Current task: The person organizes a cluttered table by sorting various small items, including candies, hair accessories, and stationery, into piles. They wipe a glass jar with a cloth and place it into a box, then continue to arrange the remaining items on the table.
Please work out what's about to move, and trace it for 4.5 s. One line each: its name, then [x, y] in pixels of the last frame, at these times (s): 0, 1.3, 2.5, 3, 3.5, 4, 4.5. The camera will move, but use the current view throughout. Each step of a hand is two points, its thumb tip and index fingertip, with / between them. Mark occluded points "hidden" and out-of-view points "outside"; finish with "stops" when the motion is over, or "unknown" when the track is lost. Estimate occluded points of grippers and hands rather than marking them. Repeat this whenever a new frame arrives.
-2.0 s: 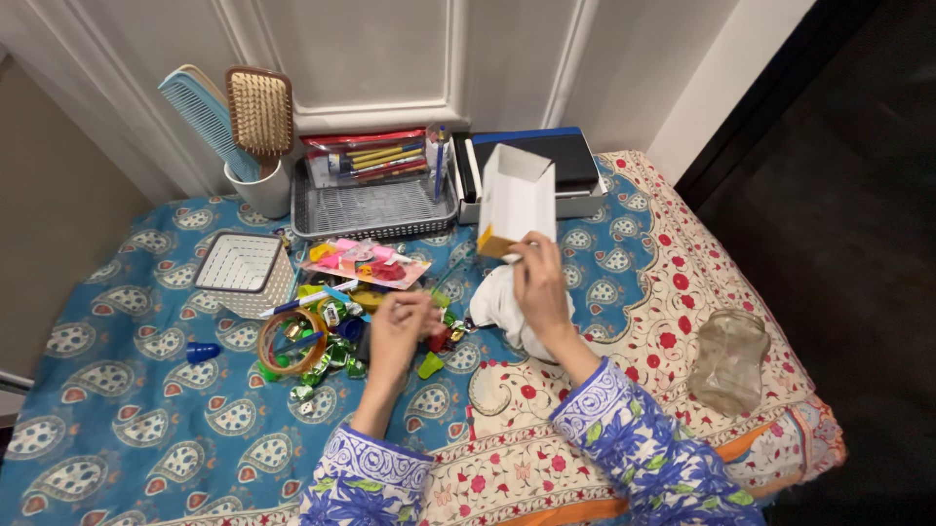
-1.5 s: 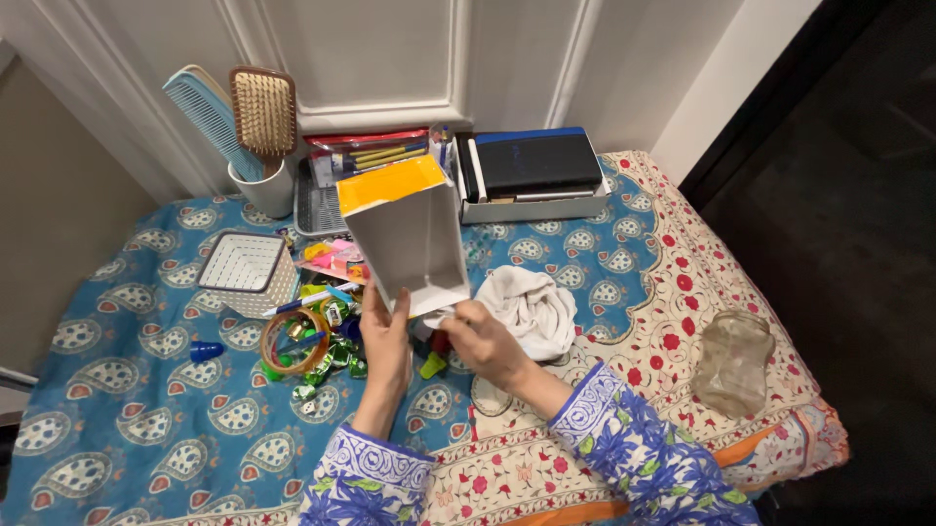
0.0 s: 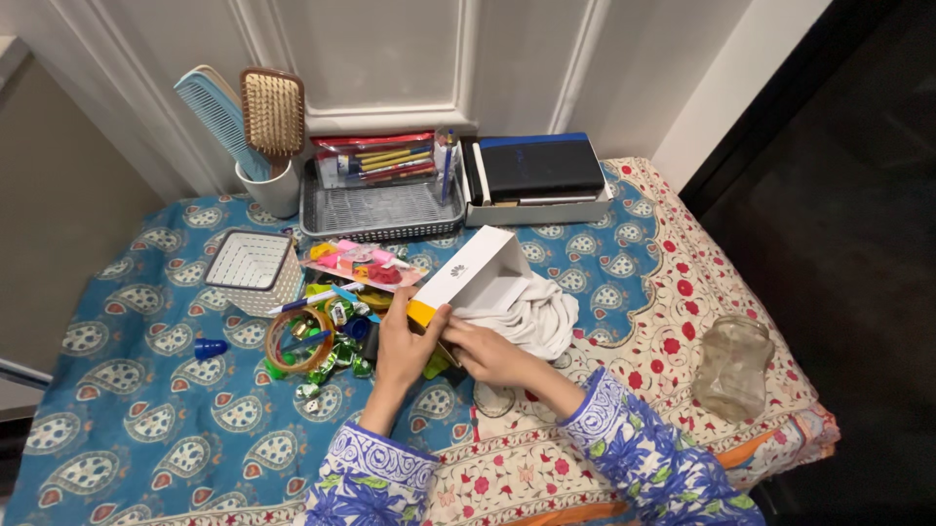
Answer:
white and yellow cardboard box: [471, 278] [470, 282] [446, 296] [434, 271] [423, 278] [446, 255] [415, 249]
white cloth: [532, 316] [532, 316] [532, 316] [532, 316] [532, 316] [532, 316] [495, 323]
left hand: [447, 307]/[425, 296] [439, 300]/[422, 297] [383, 297]/[384, 268] [432, 303]/[420, 273] [404, 298]/[416, 278] [435, 313]/[420, 268] [389, 294]/[416, 276]
right hand: [463, 355]/[437, 331] [466, 355]/[437, 340] [490, 322]/[473, 303] [445, 367]/[438, 334] [476, 335]/[440, 326] [475, 338]/[470, 317] [480, 329]/[465, 308]

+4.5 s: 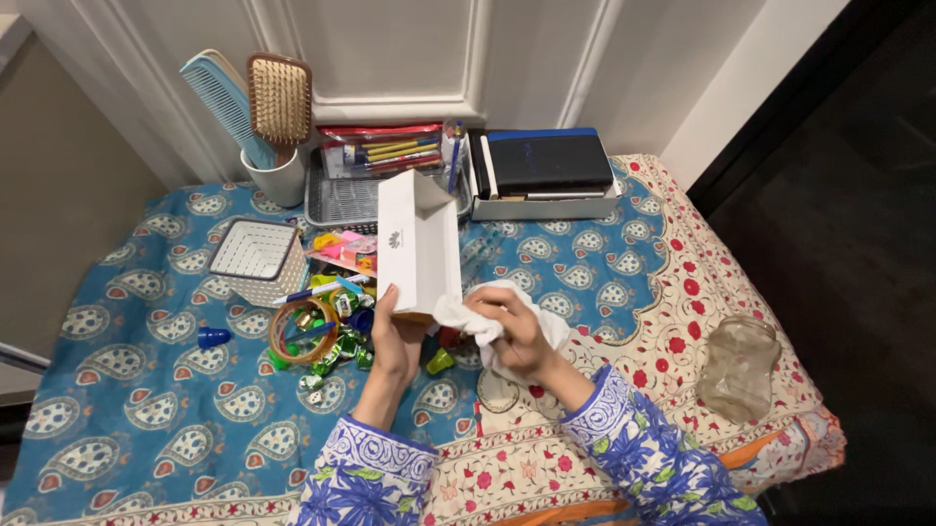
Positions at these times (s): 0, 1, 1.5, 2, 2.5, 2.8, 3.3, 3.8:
white and yellow cardboard box: [418, 245] [467, 284] [464, 280] [497, 281] [481, 279] [495, 290] [495, 307] [474, 298]
white cloth: [505, 324] [521, 329] [531, 327] [520, 323] [539, 324] [557, 321] [555, 341] [516, 375]
left hand: [392, 290]/[419, 272] [417, 301]/[441, 288] [436, 315]/[394, 251] [478, 324]/[434, 277] [449, 316]/[413, 275] [454, 321]/[417, 268] [446, 323]/[442, 312] [416, 298]/[431, 286]
right hand: [483, 327]/[468, 306] [524, 279]/[503, 261] [520, 293]/[523, 277] [479, 309]/[491, 271] [563, 252]/[544, 225] [586, 250]/[555, 246] [583, 243]/[558, 244] [459, 340]/[440, 294]

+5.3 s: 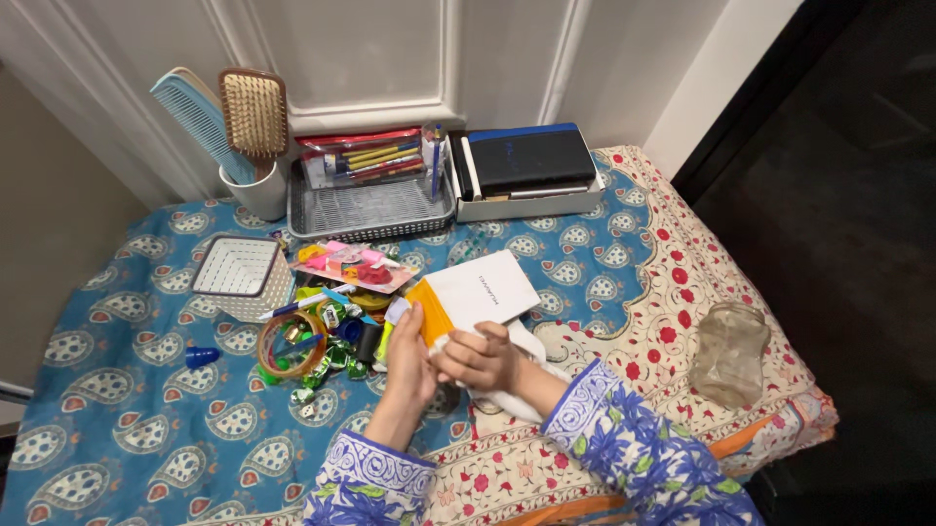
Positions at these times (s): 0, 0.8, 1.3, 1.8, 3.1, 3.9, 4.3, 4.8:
white and yellow cardboard box: [474, 298] [483, 288] [472, 277] [477, 275] [599, 229] [625, 243] stops
white cloth: [518, 365] [543, 328] [543, 328] [543, 328] [543, 328] [523, 296] [474, 287] [521, 294]
clear glass jar: [728, 355] [728, 355] [728, 344] [595, 265] [433, 273] [454, 285] [450, 309] [478, 294]
left hand: [414, 303]/[430, 294] [483, 362]/[489, 351] [468, 343]/[483, 317] [503, 350]/[498, 309] [450, 318]/[408, 292] [448, 324]/[429, 290] [462, 324]/[423, 291] [481, 337]/[447, 301]
right hand: [439, 374]/[442, 359] [610, 237]/[627, 234] [717, 271]/[730, 278] [684, 250]/[651, 259] [607, 240]/[597, 229] [539, 258]/[542, 244] [474, 294]/[484, 264] [527, 252]/[524, 231]

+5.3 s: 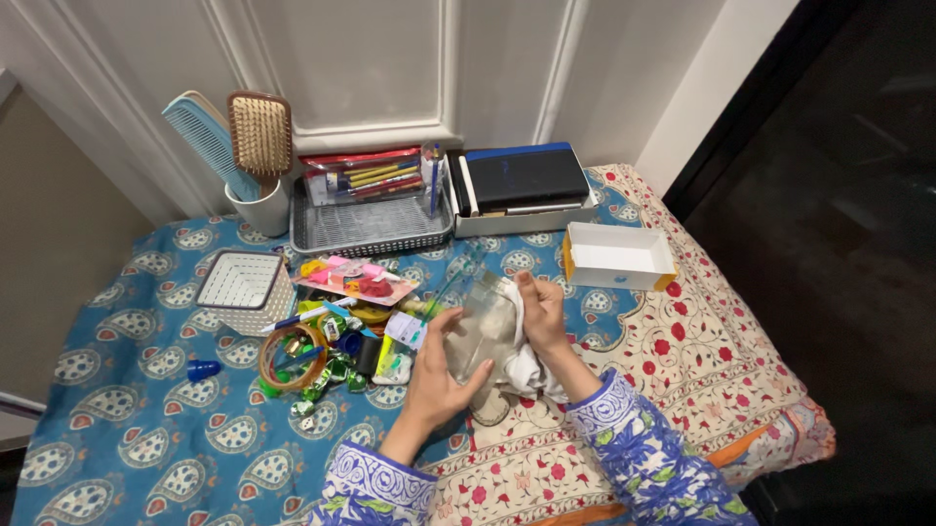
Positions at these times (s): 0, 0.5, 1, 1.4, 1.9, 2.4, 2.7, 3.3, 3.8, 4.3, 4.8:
white cloth: [521, 348] [524, 348] [534, 347] [515, 350] [516, 346] [505, 348] [505, 349] [513, 350] [514, 373] [510, 375] [506, 364]
clear glass jar: [481, 324] [482, 341] [487, 320] [472, 311] [479, 311] [467, 308] [459, 310] [461, 309] [450, 329] [449, 325] [412, 308]
left hand: [488, 365]/[457, 310] [452, 341]/[465, 325] [492, 373]/[451, 309] [432, 335]/[435, 305] [479, 360]/[441, 297] [465, 341]/[424, 295] [427, 319]/[426, 307] [448, 328]/[418, 296] [385, 314]/[393, 297] [387, 328]/[395, 285] [362, 311]/[363, 288]
right hand: [523, 274]/[520, 307] [540, 279]/[512, 305] [530, 263]/[515, 283] [525, 274]/[501, 277] [522, 262]/[506, 269] [515, 268]/[502, 280] [502, 288]/[491, 291] [512, 276]/[497, 285] [483, 337]/[459, 329] [474, 331]/[458, 317] [496, 297]/[493, 277]

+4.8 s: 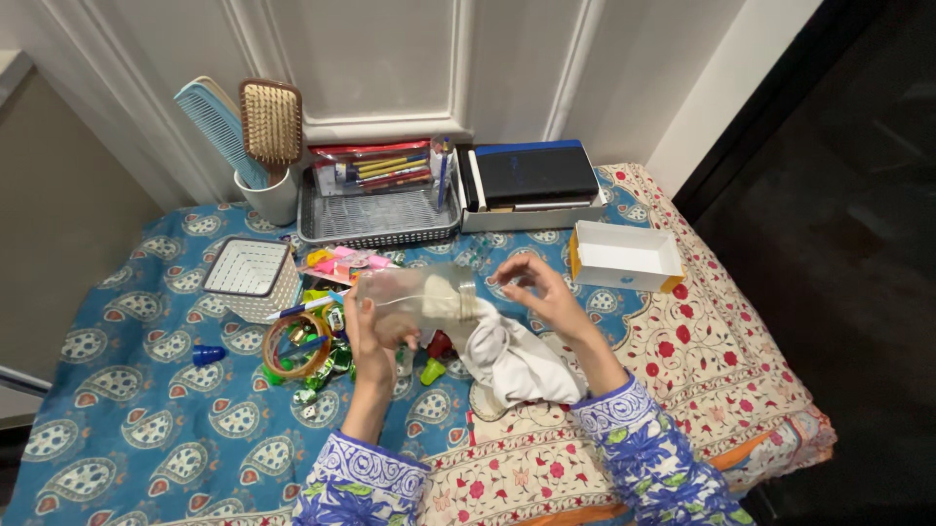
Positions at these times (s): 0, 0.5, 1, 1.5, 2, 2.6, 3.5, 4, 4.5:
white cloth: [509, 355] [505, 334] [464, 340] [493, 363] [491, 371] [471, 357] [475, 347] [464, 347] [474, 369]
clear glass jar: [417, 300] [426, 305] [450, 324] [454, 304] [451, 306] [445, 314] [455, 305] [441, 310] [399, 295]
left hand: [367, 300]/[368, 278] [379, 301]/[379, 283] [408, 309]/[411, 287] [431, 316]/[400, 274] [432, 314]/[404, 295] [447, 323]/[433, 292] [434, 313]/[418, 285] [438, 316]/[420, 288] [389, 298]/[370, 278]
right hand: [501, 290]/[498, 271] [503, 298]/[506, 281] [458, 384]/[435, 329] [465, 354]/[452, 305] [457, 340]/[450, 324] [431, 376]/[433, 317] [444, 350]/[454, 310] [424, 375]/[430, 312] [459, 371]/[450, 348]

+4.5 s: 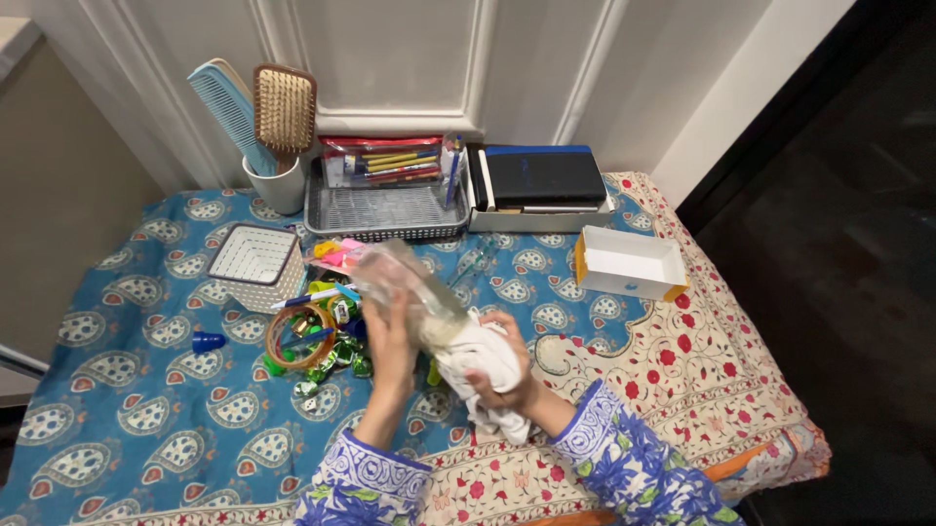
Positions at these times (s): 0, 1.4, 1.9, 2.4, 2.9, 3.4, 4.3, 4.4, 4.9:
white cloth: [484, 373] [507, 323] [482, 358] [523, 316] [489, 322] [511, 308] [501, 315] [495, 325] [514, 303]
clear glass jar: [409, 294] [469, 302] [439, 274] [479, 304] [472, 292] [474, 310] [470, 299] [465, 295] [476, 307]
left hand: [401, 296]/[381, 275] [490, 348]/[429, 277] [474, 332]/[410, 278] [492, 358]/[458, 289] [487, 352]/[444, 286] [495, 351]/[450, 297] [471, 351]/[463, 314] [466, 350]/[458, 314] [483, 367]/[510, 345]
right hand: [468, 373]/[460, 350] [492, 335]/[491, 288] [492, 336]/[470, 307] [512, 285]/[505, 266] [466, 337]/[461, 303] [503, 297]/[494, 288] [492, 321]/[483, 305] [490, 337]/[479, 319] [507, 298]/[499, 286]

